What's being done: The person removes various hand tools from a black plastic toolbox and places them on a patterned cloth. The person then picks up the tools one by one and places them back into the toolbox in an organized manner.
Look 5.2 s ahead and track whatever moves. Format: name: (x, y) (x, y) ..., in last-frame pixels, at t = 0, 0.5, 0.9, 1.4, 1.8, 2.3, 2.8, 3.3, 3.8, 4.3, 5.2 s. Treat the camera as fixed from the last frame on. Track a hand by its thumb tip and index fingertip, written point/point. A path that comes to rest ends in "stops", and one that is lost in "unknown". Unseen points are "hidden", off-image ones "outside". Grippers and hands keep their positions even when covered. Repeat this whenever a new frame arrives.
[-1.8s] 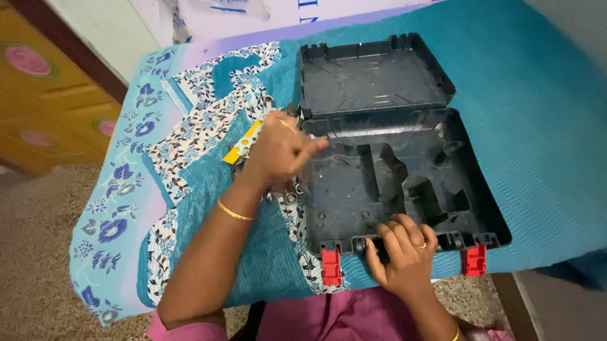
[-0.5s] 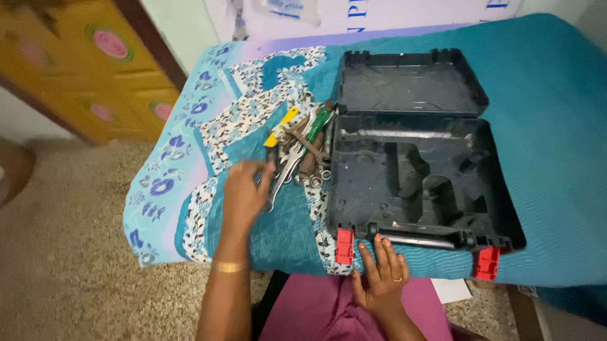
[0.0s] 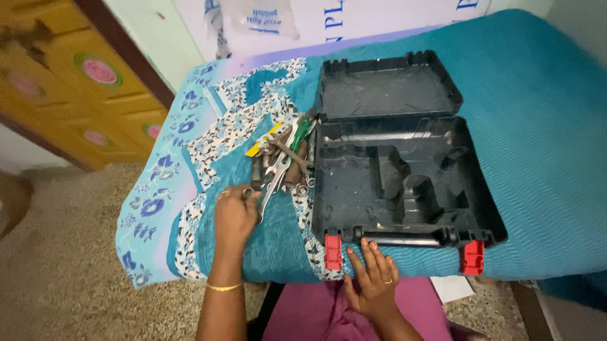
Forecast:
long offset ring spanner: (270, 170) (262, 124) (292, 100) (365, 131) (383, 138) stops
yellow hacksaw blade: (265, 138) (265, 138) (265, 138) (265, 138) (265, 138) (265, 138) (261, 120) (294, 99) (328, 155) (327, 183) (327, 183)
left hand: (254, 192)/(248, 187) (226, 117)/(223, 103) (246, 118)/(255, 87) (319, 130)/(314, 114) (290, 123)/(305, 109) (229, 127)/(232, 123) (244, 141)/(245, 130) (268, 111)/(261, 101) (338, 184)/(324, 172) (279, 124)/(273, 118) (340, 144)/(336, 138)
right hand: (346, 273)/(351, 249) (346, 274)/(349, 251) (341, 273)/(346, 250) (366, 270)/(367, 252) (483, 156)/(485, 155) (465, 111)/(473, 101) (446, 137)/(470, 112) (445, 135)/(448, 133) (450, 133)/(449, 128) stops

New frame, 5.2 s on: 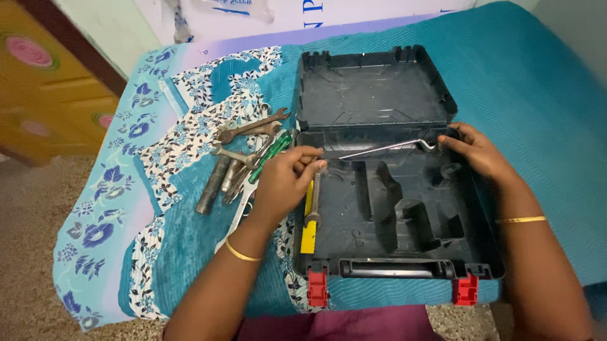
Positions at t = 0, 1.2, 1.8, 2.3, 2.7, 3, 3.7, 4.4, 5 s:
dull steel open-end wrench: (234, 155) hidden (331, 197) (331, 198) (333, 190) (327, 180) (328, 215) stops
green-handled screwdriver: (269, 157) (269, 157) (269, 157) (269, 157) (269, 157) (269, 157) (269, 157) (278, 143) (313, 150)
left hand: (323, 165)/(318, 156) (252, 134)/(250, 128) (323, 166)/(321, 159) (340, 192)/(336, 169) (335, 216)/(339, 203) (333, 223)/(340, 223) (315, 201)/(317, 195) (284, 146)/(276, 127) (315, 157)/(304, 142)

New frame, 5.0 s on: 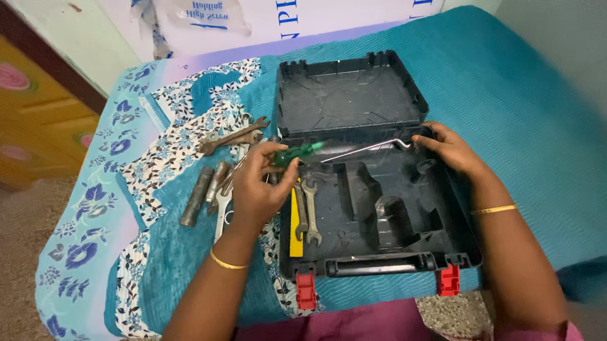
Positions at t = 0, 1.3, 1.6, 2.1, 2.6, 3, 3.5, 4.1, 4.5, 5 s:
green-handled screwdriver: (292, 154) (312, 213) stops
thin bent metal tool: hidden (241, 170) (244, 163) (285, 178) (340, 215) stops
shiny silver open-end wrench: hidden (245, 168) (245, 168) (245, 168) (245, 168) (250, 162) (243, 149) (327, 213) (337, 217) (337, 217)
left hand: (294, 162)/(283, 148) (234, 157)/(226, 158) (250, 172)/(241, 168) (286, 177)/(279, 144) (312, 186)/(314, 184) (250, 170)/(241, 167) (246, 148)/(238, 146) (332, 196)/(323, 168) (263, 167)/(258, 136) (251, 169)/(252, 152)
right hand: (416, 139)/(414, 136) (428, 130)/(428, 128) (431, 128)/(431, 131) stops

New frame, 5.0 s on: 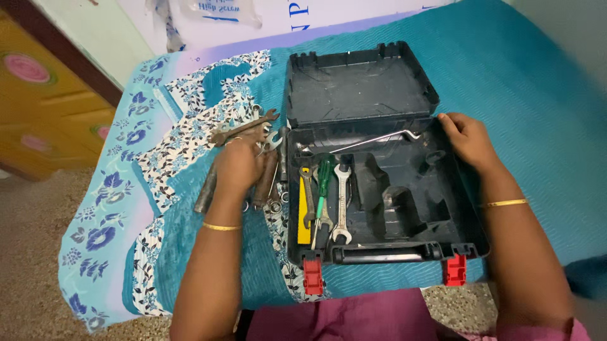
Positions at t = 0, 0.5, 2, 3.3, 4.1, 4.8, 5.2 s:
pale blue flat spanner: (267, 145) (254, 148) (254, 149) (261, 147) (353, 206) stops
dark grey tubular socket: (206, 191) (206, 191) (206, 191) (206, 191) (211, 185) (214, 182) (211, 176)
left hand: (258, 158)/(260, 141) (238, 151)/(239, 131) (256, 161)/(245, 125) (267, 142)/(265, 138) (235, 137)/(229, 124) (225, 169)/(208, 165) (216, 173)/(200, 171)
right hand: (441, 118)/(442, 121) (442, 119)/(443, 124) (442, 119)/(444, 123) (442, 119)/(443, 125) (442, 119)/(444, 127) (438, 122)/(441, 121) (422, 138)/(432, 116)

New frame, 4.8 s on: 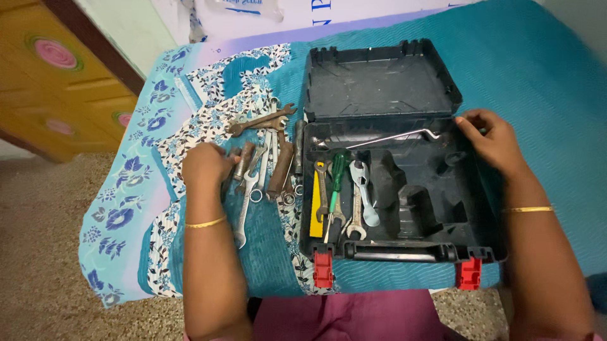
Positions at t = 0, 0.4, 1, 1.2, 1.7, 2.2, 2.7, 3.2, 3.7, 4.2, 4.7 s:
dark grey tubular socket: (228, 170) (224, 164) (449, 174) (447, 199) (422, 194) stops
short silver tubular socket: (244, 161) (244, 161) (244, 161) (244, 161) (240, 162) (237, 163) (394, 161) (430, 197) (431, 190) (431, 190) hidden
rusty brown tubular socket: (281, 170) (281, 170) (281, 170) (281, 170) (281, 170) (281, 170) (281, 170) (281, 170) (274, 175) (284, 141) (432, 178)
left hand: (239, 159)/(222, 154) (230, 162)/(214, 159) (433, 194)/(457, 166) (433, 202)/(451, 198) (321, 140)/(345, 131) (256, 151)/(245, 140) (374, 147)/(371, 124) (429, 181)/(423, 170) (290, 155)/(276, 136) (267, 123)/(257, 111) (425, 155)/(420, 138)
right hand: (459, 122)/(462, 121) (441, 138)/(453, 116) (439, 130)/(435, 130) (435, 132)/(435, 133) (444, 131)/(439, 127) (450, 130)/(448, 126) (448, 131)/(443, 127) (447, 134)/(442, 132) (448, 130)/(445, 128) (446, 128)/(441, 127) (434, 129)/(443, 137)

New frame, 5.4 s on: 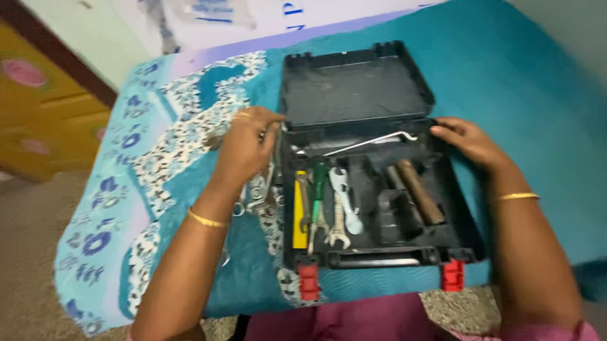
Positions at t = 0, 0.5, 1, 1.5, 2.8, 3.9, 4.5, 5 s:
rusty brown open-end wrench: (246, 134) (249, 136) (245, 133) (325, 198) (331, 206) stops
large tarnished open-end wrench: hidden hidden (239, 149) (239, 149) (242, 147) (319, 202) (324, 208) (324, 208)
flat multi-hole spanner: hidden hidden hidden hidden hidden (234, 153) (242, 151) (272, 169)
left hand: (273, 129)/(279, 121) (233, 144)/(235, 138) (224, 136)/(227, 137) (308, 194)/(301, 144) (232, 145)/(239, 142) (319, 194)/(310, 138) (225, 167)/(224, 145) (269, 155)/(271, 145)

